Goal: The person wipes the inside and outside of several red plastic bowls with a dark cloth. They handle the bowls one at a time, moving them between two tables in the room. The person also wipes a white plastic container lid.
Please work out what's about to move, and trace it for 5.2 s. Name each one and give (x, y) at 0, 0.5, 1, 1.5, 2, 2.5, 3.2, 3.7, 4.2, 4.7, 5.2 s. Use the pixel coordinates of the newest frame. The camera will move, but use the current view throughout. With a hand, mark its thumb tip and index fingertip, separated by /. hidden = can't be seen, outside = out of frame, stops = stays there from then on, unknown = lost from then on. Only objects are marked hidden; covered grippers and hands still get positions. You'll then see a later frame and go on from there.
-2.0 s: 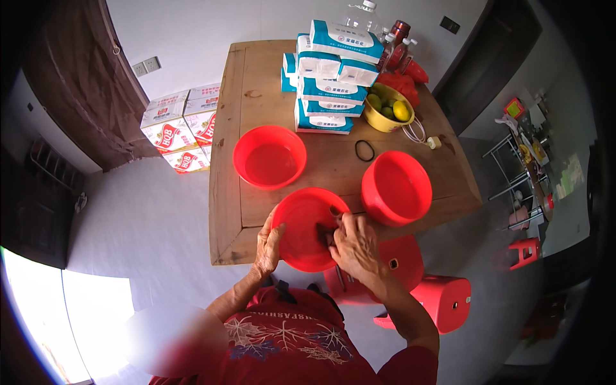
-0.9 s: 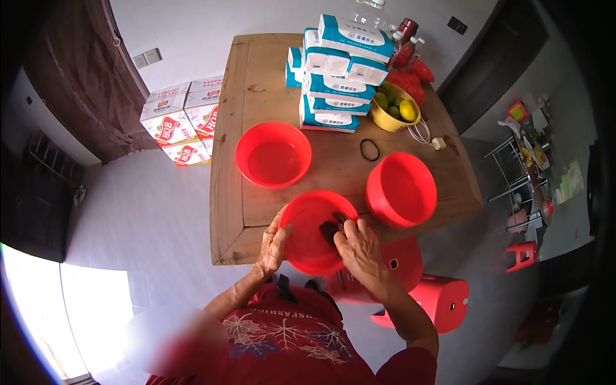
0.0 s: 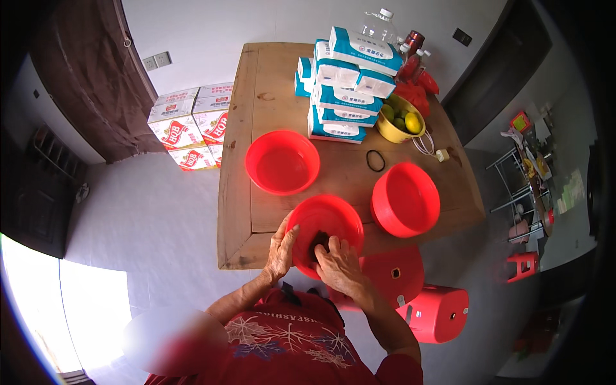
red plastic bowl: (324, 234) (324, 234) (334, 240) (335, 214) (330, 231) (325, 242) (307, 253) (313, 239) (310, 234) (305, 214) (286, 215)
dark brown cloth: (320, 244) (320, 260) (334, 268) (366, 208) (348, 196) (341, 209) (311, 239) (332, 206) (348, 201) (292, 231) (329, 219)
left hand: (296, 227)/(297, 210) (296, 226)/(296, 209) (328, 282)/(331, 249) (336, 249)/(339, 232) (328, 269)/(331, 261) (321, 275)/(323, 267) (320, 281)/(313, 250) (322, 271)/(315, 248) (302, 280)/(301, 244) (279, 239)/(282, 217) (264, 231)/(259, 205)
right hand: (320, 260)/(324, 250) (322, 280)/(325, 268) (348, 275)/(344, 271) (352, 239)/(368, 219) (347, 198)/(347, 196) (341, 221)/(344, 215) (310, 250)/(303, 237) (333, 214)/(336, 204) (353, 196)/(349, 186) (294, 255)/(295, 241) (320, 238)/(329, 223)

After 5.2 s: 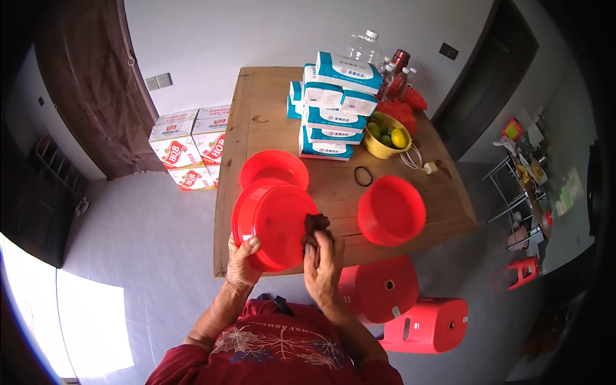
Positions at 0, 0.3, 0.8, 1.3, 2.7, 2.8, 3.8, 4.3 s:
red plastic bowl: (275, 225) (292, 228) (300, 257) (294, 251) (305, 252) (307, 252) (310, 264) (294, 262)
dark brown cloth: (316, 228) (284, 246) (333, 225) (284, 246) (332, 215) (333, 215) (341, 227) (293, 236)
left hand: (255, 238)/(251, 216) (270, 251)/(270, 233) (289, 291)/(289, 264) (300, 282)/(298, 262) (298, 291)/(283, 249) (299, 290)/(285, 249) (296, 311)/(302, 270) (304, 291)/(295, 258)
right hand: (308, 247)/(316, 232) (284, 266)/(281, 251) (333, 224)/(329, 218) (290, 258)/(291, 249) (335, 217)/(333, 211) (335, 216)/(334, 211) (344, 235)/(343, 225) (302, 252)/(301, 242)

